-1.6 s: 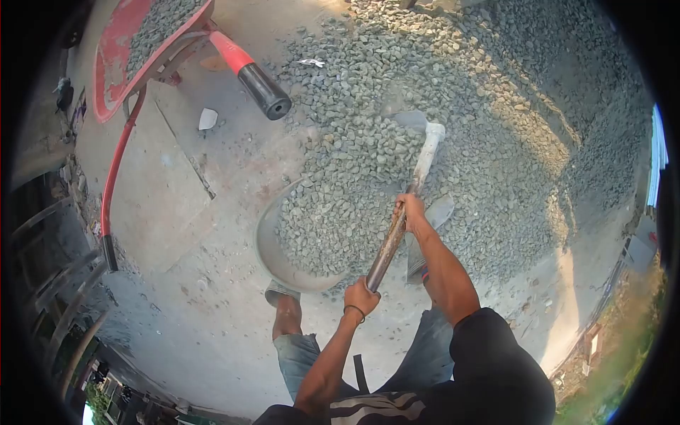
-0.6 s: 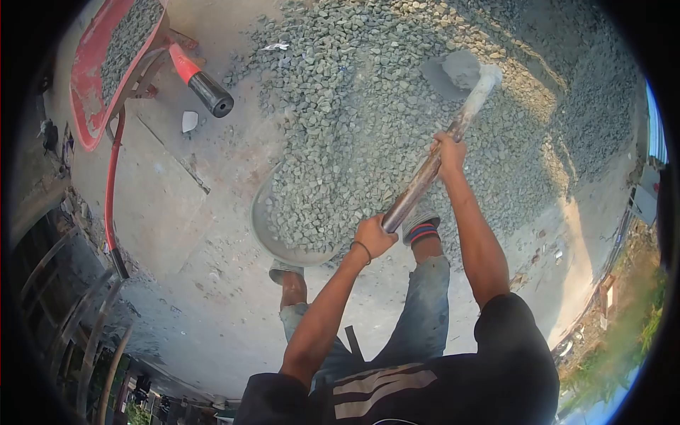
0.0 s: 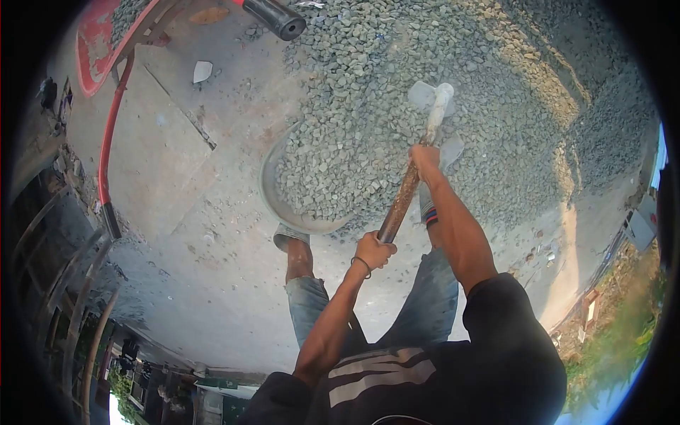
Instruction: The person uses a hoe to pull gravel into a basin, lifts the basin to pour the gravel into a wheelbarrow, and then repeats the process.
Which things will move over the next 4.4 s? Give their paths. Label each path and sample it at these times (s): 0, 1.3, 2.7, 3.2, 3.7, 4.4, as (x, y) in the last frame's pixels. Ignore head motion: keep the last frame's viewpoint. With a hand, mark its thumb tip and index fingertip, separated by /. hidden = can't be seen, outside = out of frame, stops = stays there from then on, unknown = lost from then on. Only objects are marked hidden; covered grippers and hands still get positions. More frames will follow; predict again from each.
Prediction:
wooden-handled hoe: (425, 146) (438, 208) (445, 246) stops
left hand: (394, 249)/(388, 247) (274, 342)/(269, 327) (319, 344)/(300, 324) unknown
right hand: (414, 152)/(414, 154) (403, 240)/(403, 243) (471, 277)/(471, 274) unknown

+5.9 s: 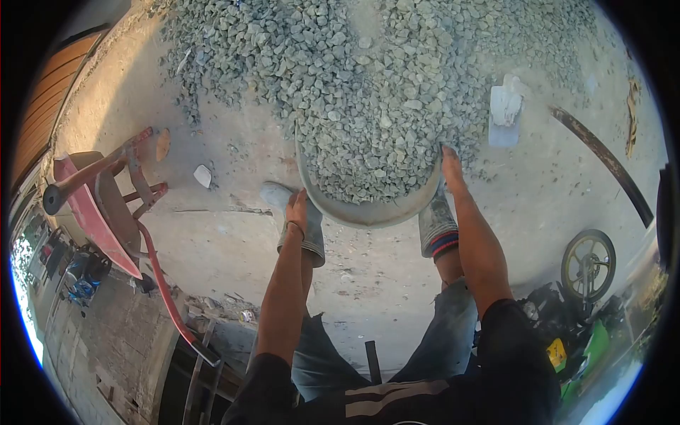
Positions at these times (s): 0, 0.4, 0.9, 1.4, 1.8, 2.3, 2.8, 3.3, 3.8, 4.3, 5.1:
grey plastic scoop basin: (369, 170) (366, 173) (363, 214) (257, 330) (119, 347) (109, 266) (108, 305) (191, 319) (207, 274) (211, 250) (195, 247)
left hand: (303, 189)/(303, 188) (289, 163)/(296, 159) (284, 228)/(286, 229) (233, 366)/(230, 367) (133, 361)/(140, 365) (119, 302)/(120, 294) (114, 361)/(118, 342) (186, 377)/(183, 353) (223, 347)/(220, 322) (229, 325)/(219, 309) (235, 371)/(197, 360)
right hand: (447, 146)/(444, 145) (442, 147)/(432, 150) (448, 226)/(437, 231) (395, 362)/(396, 373) (64, 326)/(73, 337) (56, 246)/(54, 234) (60, 262)/(65, 255) outside/(275, 396) (359, 367)/(369, 355) (586, 401)/(602, 372) unknown

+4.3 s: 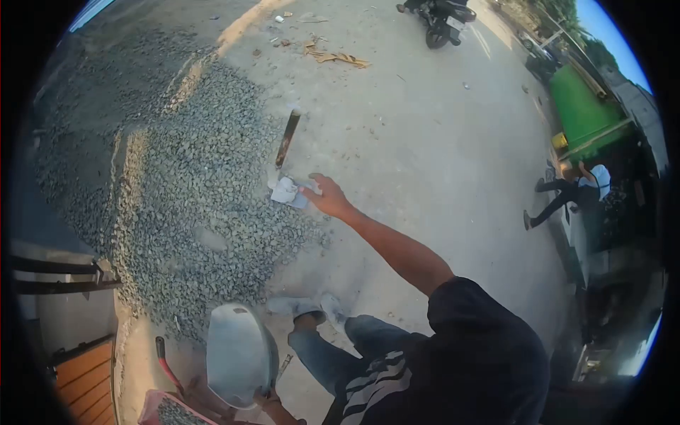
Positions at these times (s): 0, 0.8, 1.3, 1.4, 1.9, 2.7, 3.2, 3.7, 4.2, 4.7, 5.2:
wooden-handled hoe: (284, 151) (284, 151) (263, 160) (241, 148) (162, 115) (160, 150) (159, 186) (86, 209) (141, 229) (139, 199) (127, 194)
grey plastic scoop basin: (240, 355) (238, 348) (191, 310) (186, 296) (181, 266) (178, 260) stops
left hand: (264, 371)/(255, 368) (244, 351)/(235, 364) (188, 315)/(192, 314) (171, 305)/(176, 306) (152, 280)/(155, 293) (145, 244)/(160, 252) (152, 234)/(153, 241) (95, 236)/(96, 239) (133, 227)/(134, 231) (140, 238)/(141, 244) (137, 227)/(136, 232)
right hand: (303, 191)/(311, 176) (264, 114)/(278, 113) (246, 140)/(245, 136) (217, 119)/(217, 115) (138, 115)/(142, 112) (125, 178)/(128, 174) (123, 208)/(125, 205) (66, 223)/(67, 222) (114, 240)/(116, 238) (103, 225)/(104, 223) (104, 216)/(104, 215)

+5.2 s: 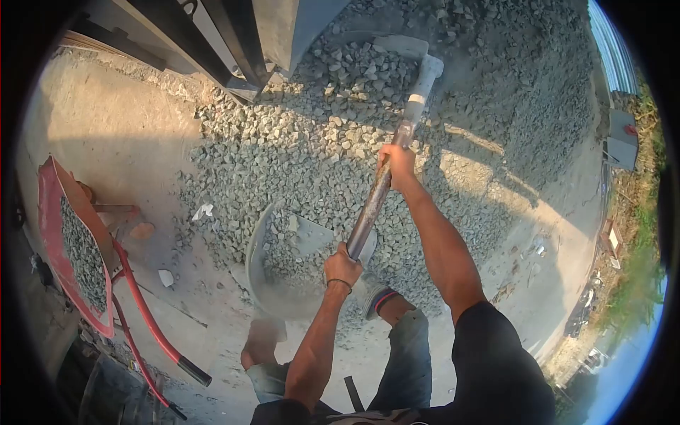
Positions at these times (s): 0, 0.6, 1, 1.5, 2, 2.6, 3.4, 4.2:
wooden-handled hoe: (399, 143) (347, 299) (453, 69) (371, 173) (340, 311) (387, 206) (384, 167) (347, 290)
left hand: (353, 260)/(343, 251) (330, 360)/(321, 353) (374, 171)/(367, 159) (343, 294)/(334, 285) (325, 414)/(316, 410) (342, 310)/(335, 299) (322, 294)/(312, 285) (336, 393)/(325, 386)
right hand: (380, 149)/(381, 151) (339, 318)/(341, 321) (462, 57)/(460, 60) (362, 180)/(363, 184) (331, 326)/(332, 327) (380, 216)/(381, 219) (373, 178)/(376, 186) (339, 302)/(337, 304)

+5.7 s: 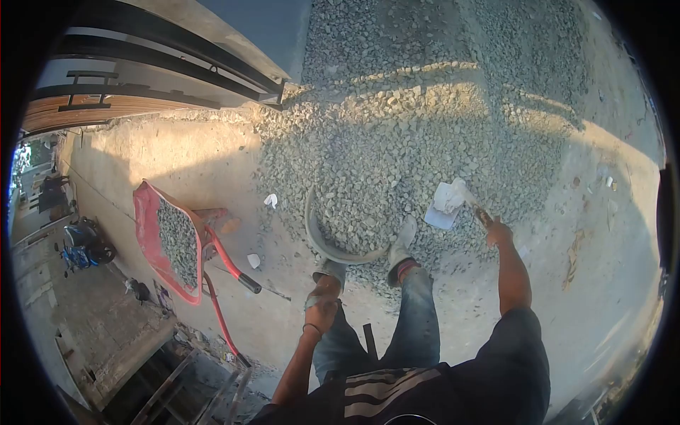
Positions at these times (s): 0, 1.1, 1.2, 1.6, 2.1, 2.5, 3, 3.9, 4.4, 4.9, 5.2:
wooden-handled hoe: (478, 212) (496, 231) (497, 224) stops
grey plastic scoop basin: (352, 220) (352, 220) (352, 220) (352, 220) (349, 227) (357, 223) (371, 260) (199, 298) (191, 276) (180, 279) (182, 287)
left hand: (333, 304)/(331, 299) (342, 277)/(339, 274) (338, 266)/(334, 263) (321, 204)/(309, 206) (307, 192)/(303, 201) (313, 205)/(315, 213) (304, 246)/(304, 262) (178, 312)/(186, 310) (170, 303)/(173, 301) (172, 310)/(171, 309) (171, 321)/(171, 319)
right hand: (490, 246)/(499, 218) (515, 253)/(519, 238) (513, 249)/(518, 233) (400, 220)/(399, 222) (402, 212)/(395, 214) (402, 226)/(396, 226) (447, 267)/(438, 263) (164, 248)/(173, 249) (187, 228)/(194, 222) (187, 223)/(192, 224) (156, 235)/(164, 234)

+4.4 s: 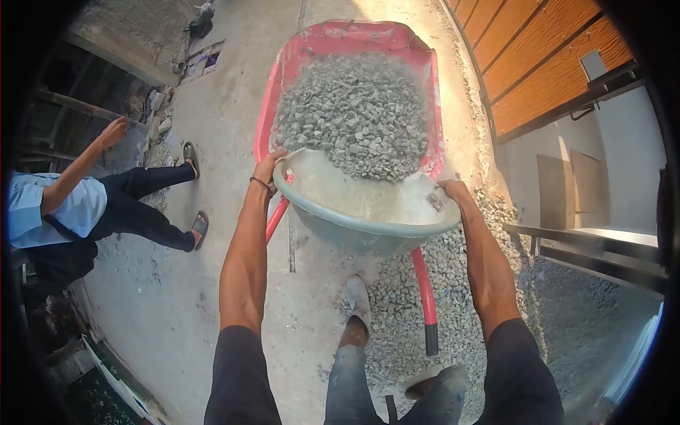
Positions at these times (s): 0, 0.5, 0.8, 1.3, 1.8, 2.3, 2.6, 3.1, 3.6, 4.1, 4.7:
wooden-handled hoe: (450, 415) (450, 415) (450, 415) (450, 415) (450, 415) (450, 415) (450, 415) (450, 415) (450, 415) (458, 421) (477, 382)
grey plastic scoop basin: (367, 202) (398, 200) (381, 208) (362, 293) (396, 387) (412, 412) outside outside outside (415, 414) (418, 391)
left hand: (284, 149)/(292, 156) (291, 177)/(294, 175) (263, 180)/(264, 174) (206, 289)/(195, 235) (254, 391)/(241, 327) (352, 422)/(339, 392) outside/(386, 422) outside/(426, 406) (378, 420)/(378, 402) (384, 407)/(382, 392) outside/(409, 417)
right hand: (438, 182)/(441, 189) (454, 193)/(455, 203) (463, 154)/(460, 168) (477, 251)/(483, 233) (456, 409)/(453, 405) outside outside outside outside outside (467, 421)/(467, 422)

